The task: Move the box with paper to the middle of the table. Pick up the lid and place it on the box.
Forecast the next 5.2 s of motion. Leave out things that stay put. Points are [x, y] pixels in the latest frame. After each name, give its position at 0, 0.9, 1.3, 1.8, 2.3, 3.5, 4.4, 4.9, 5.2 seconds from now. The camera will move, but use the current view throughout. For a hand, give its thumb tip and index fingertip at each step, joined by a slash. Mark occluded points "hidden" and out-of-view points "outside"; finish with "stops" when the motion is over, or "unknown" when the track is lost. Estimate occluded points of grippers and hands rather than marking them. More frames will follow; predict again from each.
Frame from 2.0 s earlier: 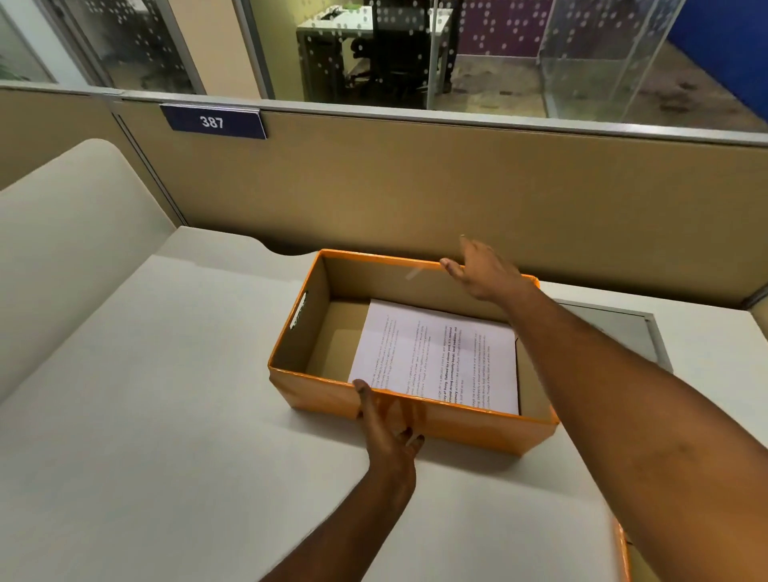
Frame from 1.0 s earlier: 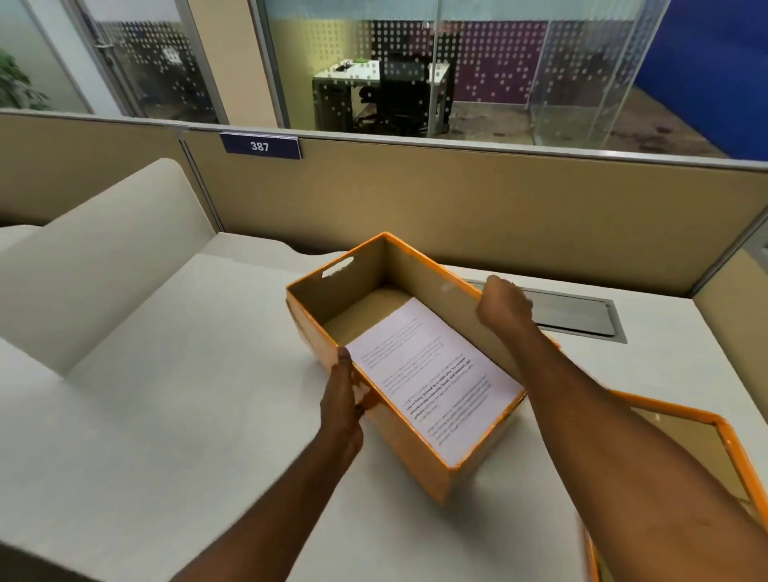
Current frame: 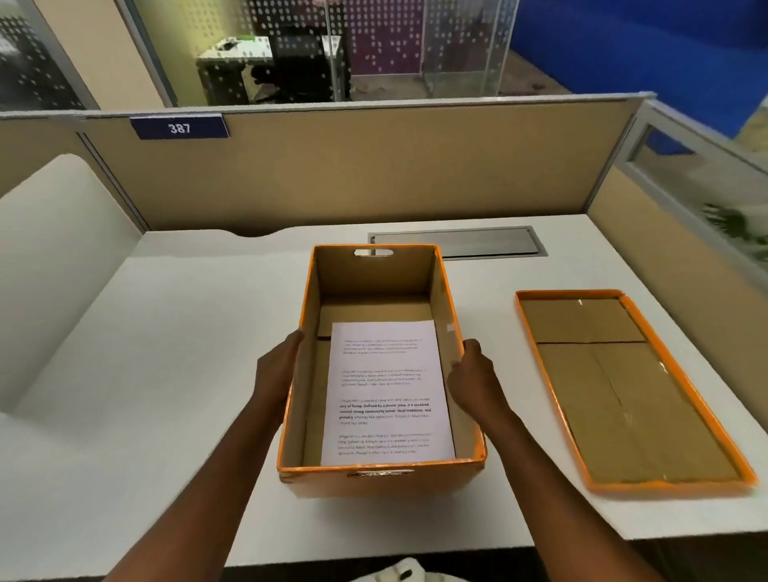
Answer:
orange cardboard box with paper: [379, 370] [362, 400] [363, 417] stops
orange box lid: [622, 382] [622, 382] [622, 382] [622, 382] [583, 393] [569, 347] [457, 319] [418, 307] [399, 347]
left hand: [303, 328]/[312, 343] [290, 366]/[299, 381] [293, 351]/[263, 345] [507, 338]/[504, 347] [561, 375]/[561, 386] [569, 332]/[555, 345] [413, 271]/[405, 261] [294, 292]/[302, 284] [290, 336]/[292, 322]
right hand: [449, 369]/[458, 352] [436, 396]/[442, 378] [435, 366]/[454, 366] [562, 359]/[570, 356] [663, 369]/[686, 370] [684, 326]/[698, 322] [535, 310]/[566, 295] [482, 356]/[482, 373] [457, 384]/[455, 396]

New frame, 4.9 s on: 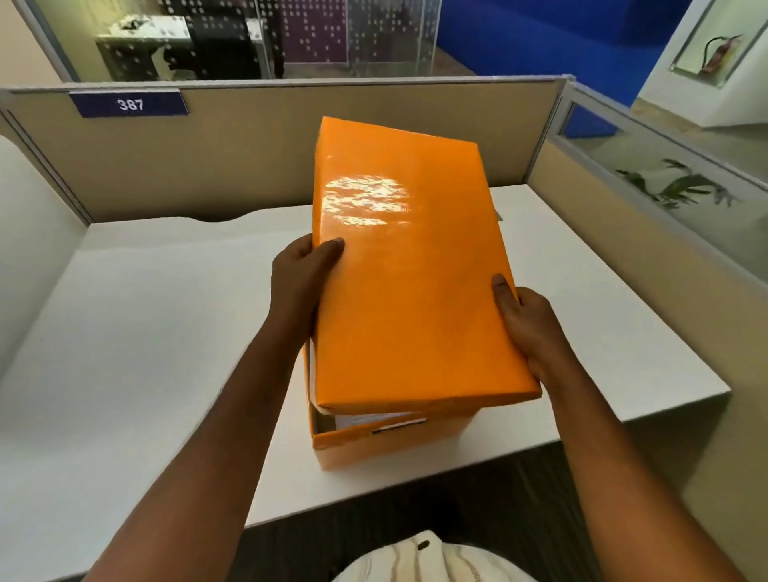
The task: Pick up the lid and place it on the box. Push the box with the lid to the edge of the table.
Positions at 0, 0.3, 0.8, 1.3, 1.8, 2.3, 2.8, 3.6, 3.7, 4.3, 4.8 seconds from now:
orange cardboard box with paper: [386, 430] [386, 430] [386, 430] [386, 430] [386, 430] [386, 430] [386, 430] [386, 430] [386, 430] [415, 339] [311, 301]
orange box lid: [412, 264] [397, 305] [377, 327] [375, 327] [375, 328] [374, 329] [374, 328] [376, 325] [376, 324] [379, 318] [310, 277]
left hand: [335, 236]/[333, 233] [331, 279]/[315, 276] [304, 301]/[305, 301] [310, 300]/[311, 305] [309, 302]/[309, 303] [310, 309]/[293, 300] [307, 311]/[306, 303] [293, 316]/[293, 316] [298, 330]/[301, 327] [301, 397]/[313, 399] [216, 351]/[225, 339]
right hand: [498, 276]/[490, 298] [472, 309]/[466, 325] [448, 319]/[451, 332] [442, 313]/[455, 302] [441, 312]/[458, 299] [438, 316]/[456, 303] [436, 315]/[454, 297] [437, 315]/[451, 319] [445, 311]/[452, 318] [476, 357]/[466, 334] [384, 322]/[390, 295]

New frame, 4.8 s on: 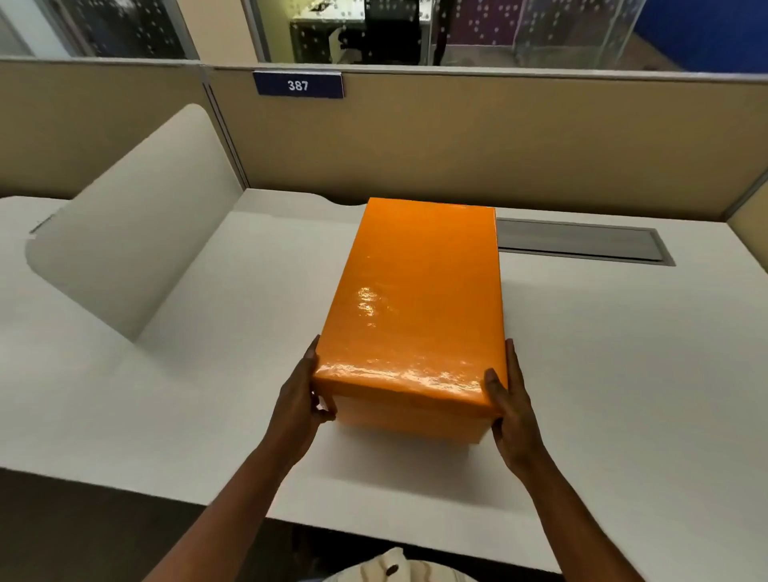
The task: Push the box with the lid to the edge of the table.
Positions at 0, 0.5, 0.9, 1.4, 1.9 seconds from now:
orange cardboard box with paper: [416, 342] [284, 249] [243, 226] [238, 213] [233, 212]
orange box lid: [420, 294] [274, 204] [233, 183] [228, 176] [224, 176]
left hand: [311, 351]/[322, 338] [186, 251]/[198, 248] [152, 225]/[167, 229] [174, 225]/[175, 232] [170, 222]/[181, 245]
right hand: [491, 374]/[507, 341] [302, 256]/[348, 240] [249, 259]/[291, 209] [259, 253]/[287, 207] [249, 253]/[282, 209]

